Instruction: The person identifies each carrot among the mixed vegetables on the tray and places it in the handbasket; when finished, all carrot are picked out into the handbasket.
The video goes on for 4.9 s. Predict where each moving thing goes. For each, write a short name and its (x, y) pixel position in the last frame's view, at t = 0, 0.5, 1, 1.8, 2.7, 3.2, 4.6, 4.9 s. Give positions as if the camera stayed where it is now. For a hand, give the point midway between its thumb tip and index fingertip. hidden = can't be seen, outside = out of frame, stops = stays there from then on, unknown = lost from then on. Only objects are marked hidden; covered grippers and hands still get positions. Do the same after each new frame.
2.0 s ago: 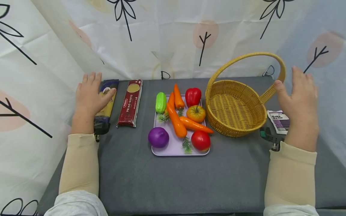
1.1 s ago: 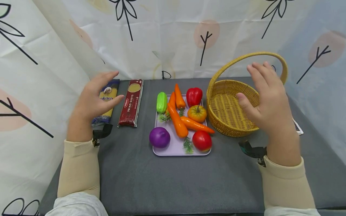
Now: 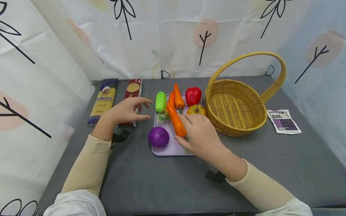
orange toy carrot: (176, 122) (176, 122) (176, 122) (175, 113) (229, 81) (267, 75) (272, 84) (251, 91)
left hand: (150, 111) (154, 119) stops
right hand: (176, 126) (177, 129) (180, 130) (183, 120) (240, 89) (280, 84) (281, 92) (257, 96)

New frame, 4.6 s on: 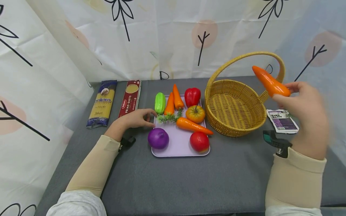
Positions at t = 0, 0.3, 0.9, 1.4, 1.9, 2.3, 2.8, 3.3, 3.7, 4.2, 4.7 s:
orange toy carrot: (271, 83) (250, 91) (238, 102) (236, 105) stops
orange toy carrot: (193, 127) (193, 127) (193, 127) (193, 127) (193, 127) (193, 127) (193, 127) (192, 126) (192, 122) (197, 112) (224, 101)
right hand: (281, 92) (256, 96) (244, 107) (246, 99) (244, 91) (222, 102) (198, 124) (198, 131) (196, 126) (205, 118) (232, 110)

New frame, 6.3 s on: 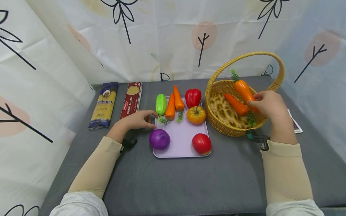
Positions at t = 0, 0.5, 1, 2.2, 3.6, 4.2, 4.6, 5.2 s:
orange toy carrot: (246, 94) (245, 96) (244, 101) (243, 105) stops
right hand: (250, 100) (250, 103) (249, 104) (247, 87) (161, 111) (162, 119) (172, 124) (174, 127)

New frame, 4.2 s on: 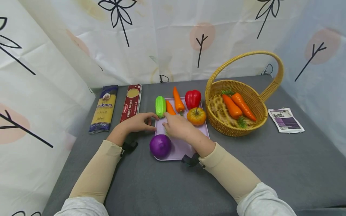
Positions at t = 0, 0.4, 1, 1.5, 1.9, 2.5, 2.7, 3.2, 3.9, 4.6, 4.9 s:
orange toy carrot: (170, 109) (171, 112) (171, 115) (173, 105) (179, 101) (207, 91) (222, 88) (250, 86) (230, 95) (220, 107) (220, 107)
right hand: (162, 121) (172, 126) (175, 129) (180, 120) (186, 116) (214, 103) (229, 99) (257, 99) (240, 106) (233, 105) (231, 99)

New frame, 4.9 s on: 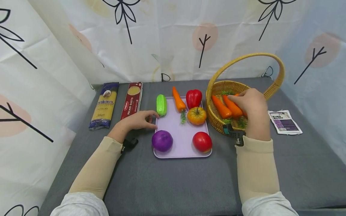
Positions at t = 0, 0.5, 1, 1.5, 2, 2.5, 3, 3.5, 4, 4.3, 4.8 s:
orange toy carrot: (178, 100) (178, 100) (178, 100) (178, 100) (176, 102) (176, 110) (175, 111) (173, 114) (174, 113) (175, 108) (181, 92)
right hand: (232, 100) (226, 90) (197, 98) (176, 110) (176, 125) (177, 128) (174, 121) (178, 124) (178, 118) (180, 115) (189, 101)

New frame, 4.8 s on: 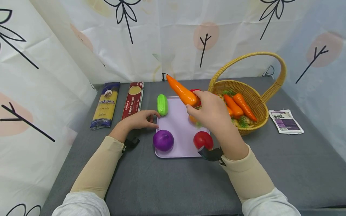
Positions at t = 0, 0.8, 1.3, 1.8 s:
orange toy carrot: (183, 92) (236, 80) (261, 87) hidden
right hand: (190, 101) (246, 91) (270, 97) unknown

